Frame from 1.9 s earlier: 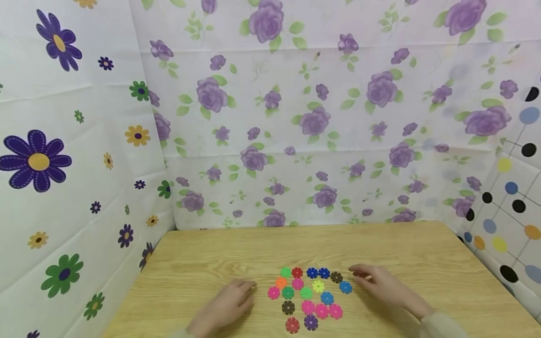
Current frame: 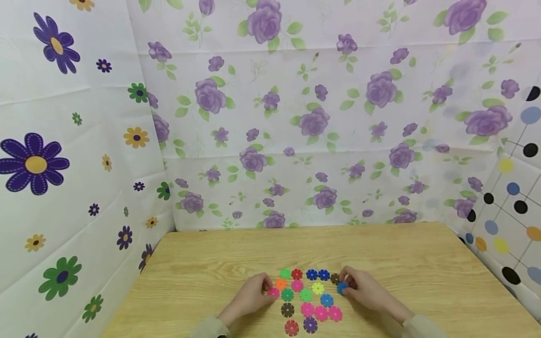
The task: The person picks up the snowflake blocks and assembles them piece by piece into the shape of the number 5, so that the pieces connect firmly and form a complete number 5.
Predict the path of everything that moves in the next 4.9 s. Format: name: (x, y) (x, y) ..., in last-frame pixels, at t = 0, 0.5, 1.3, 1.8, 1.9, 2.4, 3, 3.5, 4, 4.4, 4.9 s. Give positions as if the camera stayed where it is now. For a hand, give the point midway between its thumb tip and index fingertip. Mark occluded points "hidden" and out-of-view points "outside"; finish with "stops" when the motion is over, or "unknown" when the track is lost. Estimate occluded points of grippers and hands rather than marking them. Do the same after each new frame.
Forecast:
pink snowflake block: (274, 293) (273, 294) (277, 282) (280, 280) (283, 280) (294, 284) (299, 285) (300, 288) (302, 290) (298, 290) (296, 289)
blue snowflake block: (342, 287) (340, 288) (330, 279) (324, 279) (322, 279) (316, 280) (310, 284) (311, 287) (309, 289) (306, 287) (306, 286)
left hand: (272, 290) (273, 292) (277, 282) (279, 277) (281, 277) (289, 280) (295, 281) (298, 287) (299, 288) (296, 285) (293, 283)
right hand: (335, 283) (333, 283) (324, 275) (319, 272) (317, 271) (311, 273) (305, 279) stops

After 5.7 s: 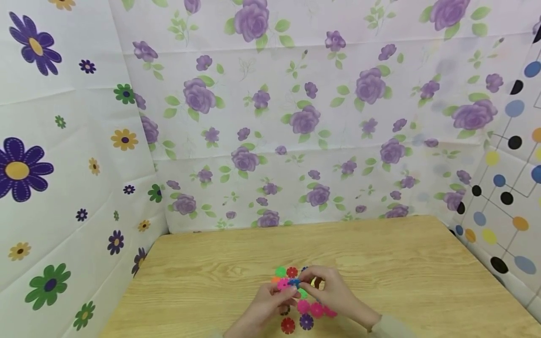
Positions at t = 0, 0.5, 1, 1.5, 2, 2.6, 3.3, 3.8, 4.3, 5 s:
pink snowflake block: (284, 284) (282, 284) (270, 278) (265, 277) (266, 281) (270, 285) (279, 286) (282, 287) (278, 288) (273, 284)
blue snowflake block: (294, 282) (293, 281) (280, 274) (275, 275) (277, 278) (280, 284) (290, 284) (292, 285) (288, 285) (284, 283)
blue snowflake block: (320, 298) (320, 298) (320, 298) (320, 298) (320, 297) (321, 292) (307, 287) (303, 288) (297, 286) (292, 284)
left hand: (294, 284) (294, 281) (281, 275) (276, 276) (277, 280) (280, 286) (288, 286) (290, 287) (288, 286) (285, 283)
right hand: (294, 280) (292, 280) (299, 280) (306, 289) (312, 293) (315, 291) (303, 280) (300, 279) (296, 281) (291, 277)

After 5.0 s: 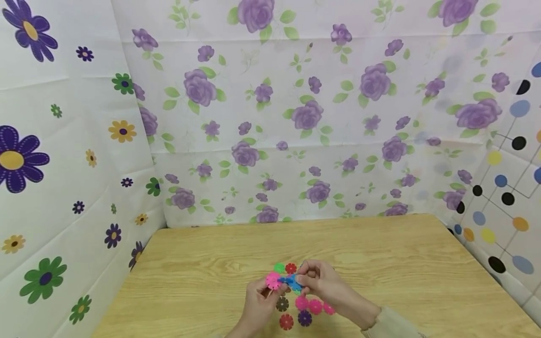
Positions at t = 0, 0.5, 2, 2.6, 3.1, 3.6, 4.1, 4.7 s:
pink snowflake block: (273, 281) (268, 276) (259, 282) (260, 285) (260, 284) (260, 279) (262, 276) (264, 280)
blue snowflake block: (284, 280) (280, 276) (270, 281) (271, 284) (271, 283) (271, 280) stops
blue snowflake block: (294, 282) (290, 278) (281, 281) (282, 284) (281, 284) (280, 283) (283, 280) (285, 284)
right hand: (292, 275) (289, 271) (297, 274) (299, 285) (295, 287) (294, 281) (292, 274) (290, 277)

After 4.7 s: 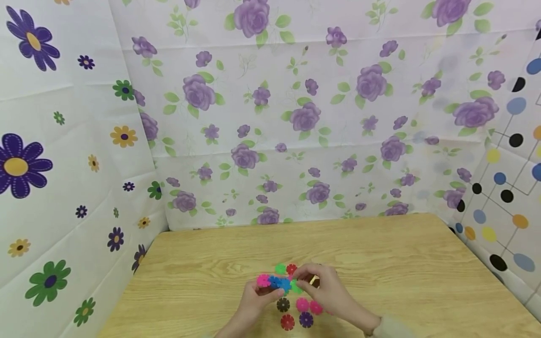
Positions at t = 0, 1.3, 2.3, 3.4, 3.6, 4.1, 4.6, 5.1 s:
pink snowflake block: (264, 281) (261, 285) (257, 276) (255, 277) (251, 276) (241, 284) stops
blue snowflake block: (275, 281) (272, 284) (268, 276) (266, 277) (262, 276) (251, 282) stops
blue snowflake block: (285, 284) (282, 286) (279, 279) (276, 280) (272, 278) (262, 280) stops
light green snowflake block: (296, 285) (292, 285) (289, 280) (287, 277) (282, 275) (271, 277) stops
left hand: (281, 280) (281, 280) (278, 274) (287, 275) (283, 276) (272, 281) stops
right hand: (289, 277) (289, 282) (289, 275) (286, 274) (288, 272) (292, 276) (290, 292) (278, 297)

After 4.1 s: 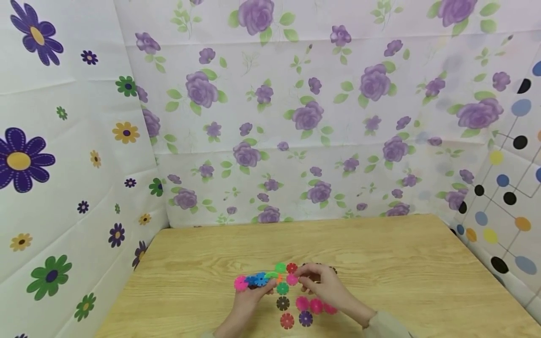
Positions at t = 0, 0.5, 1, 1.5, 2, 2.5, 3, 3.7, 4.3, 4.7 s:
pink snowflake block: (242, 283) (241, 284) (244, 284) (245, 286) (246, 287) (247, 286) (249, 288) stops
blue snowflake block: (252, 281) (252, 281) (254, 281) (256, 284) (256, 284) (258, 284) (260, 285) stops
blue snowflake block: (262, 279) (261, 280) (264, 281) (264, 283) (265, 285) (267, 285) (269, 287) (274, 287) stops
light green snowflake block: (271, 275) (270, 276) (274, 277) (274, 282) (274, 282) (278, 282) (280, 283) (284, 284) stops
brown snowflake block: (283, 303) (283, 303) (283, 303) (285, 304) (289, 303) (295, 286) (296, 282) (297, 285) stops
left hand: (272, 279) (270, 278) (273, 278) (273, 281) (273, 283) (275, 284) (279, 285) (283, 285) stops
right hand: (292, 275) (291, 290) (278, 296) (279, 302) (284, 296) (289, 278) (290, 275) (291, 278) stops

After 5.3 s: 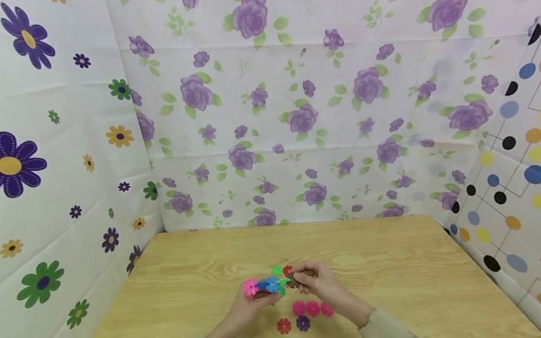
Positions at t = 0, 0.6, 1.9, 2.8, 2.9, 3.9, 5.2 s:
pink snowflake block: (250, 287) (264, 301) (271, 302) (272, 300) (273, 301) (281, 284) (286, 281)
blue snowflake block: (262, 285) (273, 295) (274, 291) (271, 289) (272, 290) (279, 271) (285, 268)
blue snowflake block: (273, 284) (283, 289) (277, 279) (270, 278) (271, 279) (277, 261) (283, 256)
light green snowflake block: (284, 281) (291, 283) (279, 269) (269, 269) (271, 270) (276, 250) (282, 243)
brown snowflake block: (294, 279) (300, 278) (281, 259) (268, 259) (270, 260) (274, 241) (281, 232)
pink snowflake block: (298, 308) (298, 308) (298, 308) (298, 308) (297, 307) (290, 281) (293, 278)
left hand: (276, 286) (263, 297) (274, 300) (274, 300) (274, 302) (282, 281) (285, 278)
right hand: (287, 271) (292, 268) (294, 291) (293, 305) (292, 302) (287, 279) (293, 278)

